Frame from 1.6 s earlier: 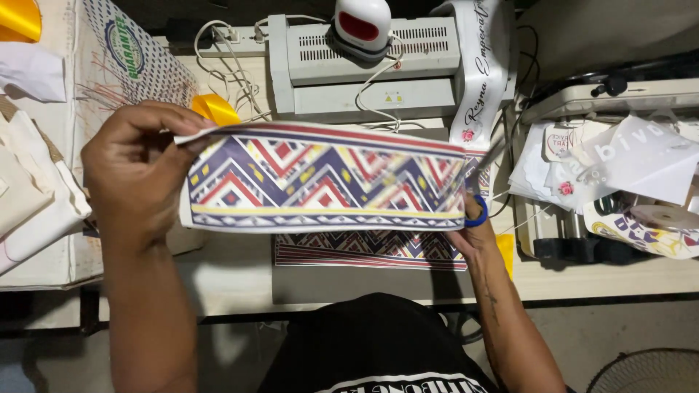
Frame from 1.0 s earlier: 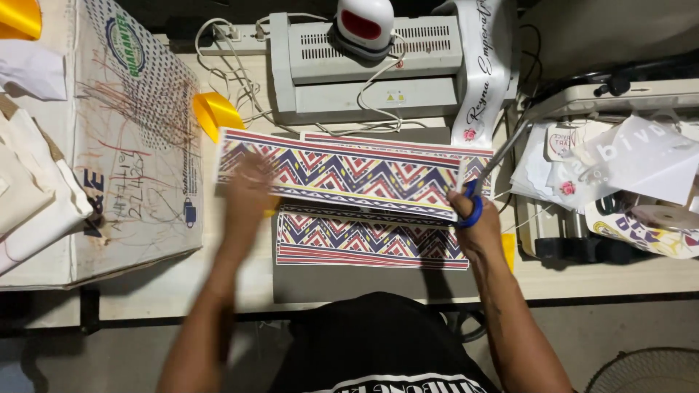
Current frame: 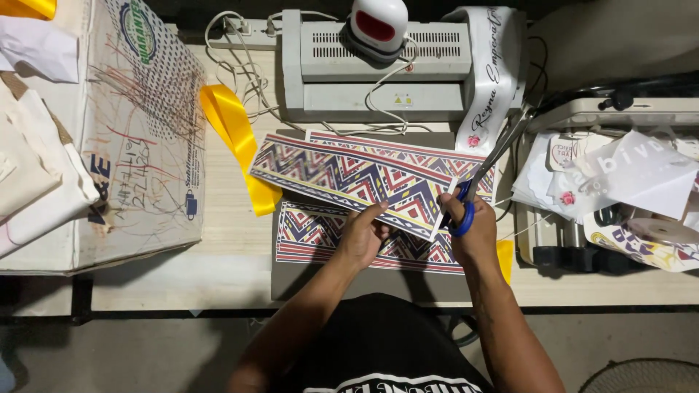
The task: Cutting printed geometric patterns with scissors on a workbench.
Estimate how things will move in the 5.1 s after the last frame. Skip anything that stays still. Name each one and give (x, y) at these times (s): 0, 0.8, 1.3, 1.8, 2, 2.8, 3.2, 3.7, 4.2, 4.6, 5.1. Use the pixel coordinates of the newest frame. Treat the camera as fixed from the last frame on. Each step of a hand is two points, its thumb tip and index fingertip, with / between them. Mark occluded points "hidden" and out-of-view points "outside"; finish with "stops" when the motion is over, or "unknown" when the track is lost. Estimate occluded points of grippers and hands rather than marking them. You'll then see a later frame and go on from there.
paper strip with geometric zigzag print: (352, 183) (345, 157) (347, 155) (349, 155) (350, 155) (351, 159) (355, 165) (356, 165) (358, 174) (357, 174) (390, 187)
blue-handled scissors: (473, 186) (413, 221) (405, 224) (406, 224) (406, 224) (408, 222) (415, 217) (414, 213) (418, 211) (427, 209) (465, 189)
left hand: (385, 206)/(385, 208) (381, 173)/(370, 154) (383, 171)/(380, 160) (385, 174)/(382, 163) (385, 174)/(384, 163) (387, 180)/(387, 174) (394, 192)/(394, 184) (394, 191)/(394, 185) (398, 202)/(398, 195) (387, 204)/(388, 192) (384, 242)/(393, 195)
right hand: (444, 197)/(451, 199) (391, 248)/(392, 235) (384, 253)/(389, 248) (387, 253)/(391, 250) (392, 251)/(391, 253) (388, 248)/(392, 253) (392, 243)/(397, 249) (391, 239)/(398, 250) (395, 234)/(399, 243) (406, 230)/(408, 230) (430, 205)/(427, 200)

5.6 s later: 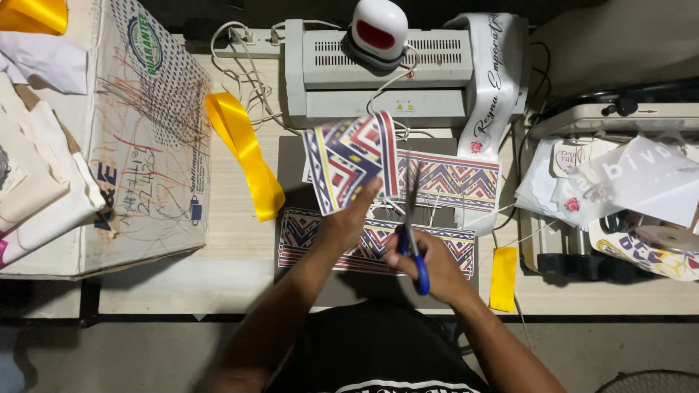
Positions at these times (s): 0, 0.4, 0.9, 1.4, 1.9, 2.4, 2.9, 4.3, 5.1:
paper strip with geometric zigzag print: (352, 158) (351, 152) (354, 153) (355, 152) (355, 150) (368, 163) (368, 163) (378, 171) (374, 162)
blue-handled scissors: (410, 227) (401, 234) (402, 234) (403, 234) (403, 233) (412, 226) (411, 223) (421, 226) (427, 252)
left hand: (376, 184)/(379, 182) (377, 177)/(378, 169) (380, 179)/(382, 173) (381, 179)/(382, 171) (381, 180)/(383, 173) (391, 198)/(394, 193) (390, 199)/(393, 194) (333, 140)/(375, 145) (373, 188)/(369, 163)
right hand: (388, 259)/(390, 252) (382, 265)/(386, 261) (384, 264)/(386, 260) (387, 262)/(390, 267) (384, 258)/(391, 265) (392, 253)/(396, 258) (390, 250)/(397, 259) (398, 242)/(403, 251) (399, 258)/(395, 249)

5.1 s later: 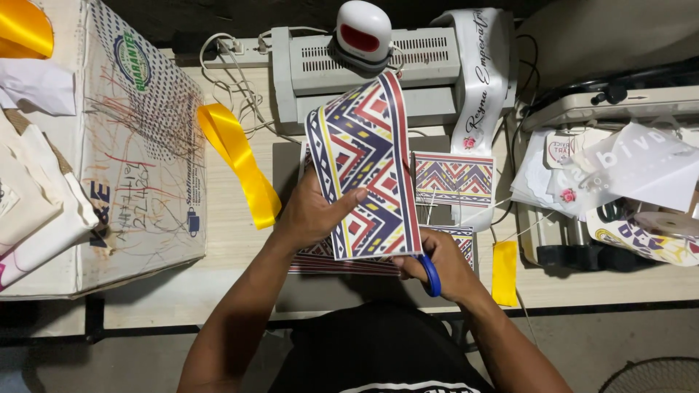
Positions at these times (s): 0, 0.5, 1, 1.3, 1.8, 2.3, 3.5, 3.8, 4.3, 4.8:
paper strip with geometric zigzag print: (364, 166) (372, 182) (372, 185) (374, 186) (378, 195) (375, 200) (381, 192) (377, 190) (370, 187) (381, 200)
blue-handled scissors: (424, 253) (425, 241) (425, 245) (426, 248) (427, 238) (426, 241) (432, 246) (429, 237) (425, 243) (430, 232)
left hand: (363, 192)/(359, 168) (369, 211)/(369, 193) (370, 213)/(369, 194) (372, 216)/(373, 201) (374, 225)/(375, 205) (312, 156)/(363, 161) (375, 201)/(374, 185) (374, 200)/(374, 184) (366, 199)/(365, 179) (376, 217)/(379, 197)
right hand: (396, 260)/(392, 251) (396, 260)/(391, 233) (397, 252)/(391, 237) (398, 250)/(394, 238) (402, 256)/(395, 230) (396, 252)/(394, 231) (399, 258)/(396, 235) (398, 260)/(397, 240) (397, 249)/(392, 236) (397, 255)/(396, 228)

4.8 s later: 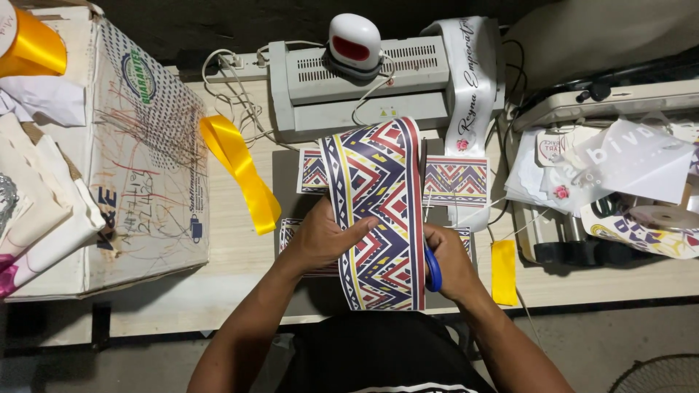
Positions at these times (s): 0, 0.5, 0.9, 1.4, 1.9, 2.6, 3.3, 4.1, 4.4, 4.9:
paper strip with geometric zigzag print: (378, 207) (375, 209) (374, 194) (371, 187) (368, 184) (374, 187) (377, 183) (374, 189) (379, 194) (380, 194)
blue-handled scissors: (427, 238) (427, 251) (428, 256) (427, 246) (426, 250) (427, 242) (429, 250) (428, 253) (429, 249) (432, 248)
left hand: (374, 224)/(376, 204) (329, 189)/(361, 177) (367, 182)/(361, 164) (369, 199)/(369, 184) (367, 200)/(366, 183) (375, 214)/(375, 197) (370, 188)/(367, 171) (367, 200)/(365, 184) (372, 209)/(372, 197) (373, 213)/(371, 193)

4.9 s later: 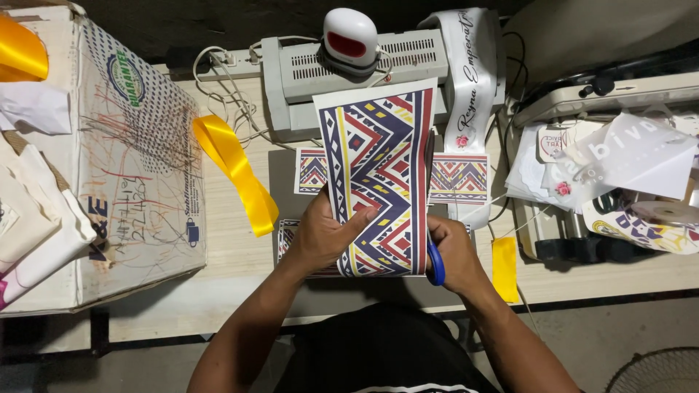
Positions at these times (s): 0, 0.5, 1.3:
left hand: (371, 212)/(369, 190) (356, 181)/(366, 177) (366, 196)/(373, 203)

